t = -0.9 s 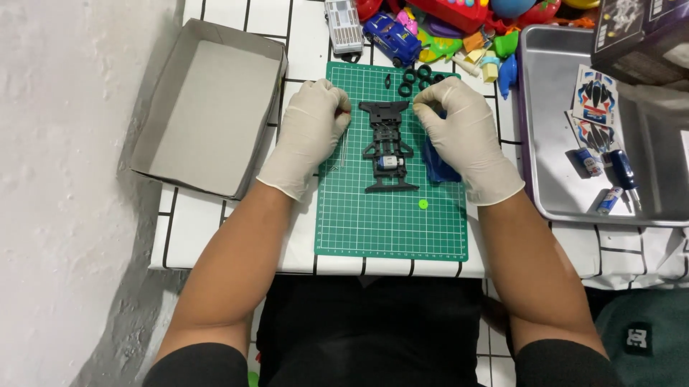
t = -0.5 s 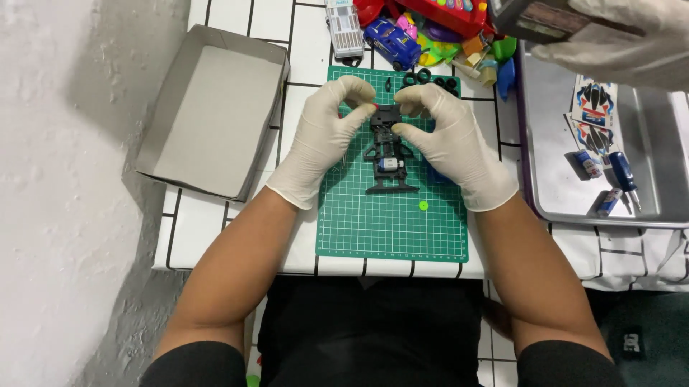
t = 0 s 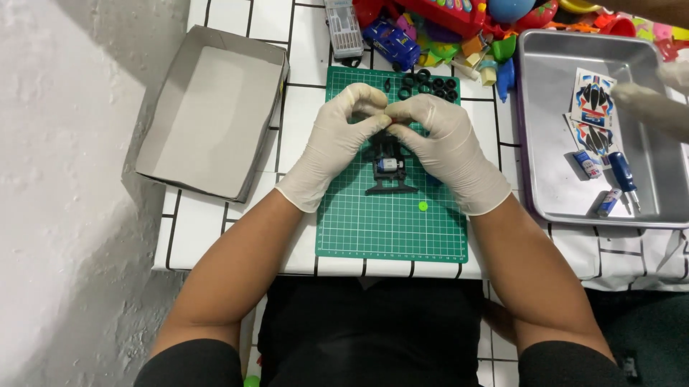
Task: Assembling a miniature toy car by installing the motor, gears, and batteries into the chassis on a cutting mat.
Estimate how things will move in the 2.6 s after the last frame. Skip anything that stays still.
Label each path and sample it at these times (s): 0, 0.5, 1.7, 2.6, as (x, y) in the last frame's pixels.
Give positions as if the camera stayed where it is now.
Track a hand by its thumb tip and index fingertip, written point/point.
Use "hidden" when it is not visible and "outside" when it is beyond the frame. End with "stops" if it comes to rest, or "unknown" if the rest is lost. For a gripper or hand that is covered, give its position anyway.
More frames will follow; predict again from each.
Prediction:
small red guide roller: (384, 114) (413, 106) (407, 106) (407, 106)
left hand: (394, 119)/(388, 100) (394, 141)/(381, 91) (391, 145)/(384, 95) (392, 146)/(384, 95)
right hand: (386, 124)/(383, 111) (413, 111)/(408, 97) (410, 112)/(404, 97) (416, 119)/(418, 107)

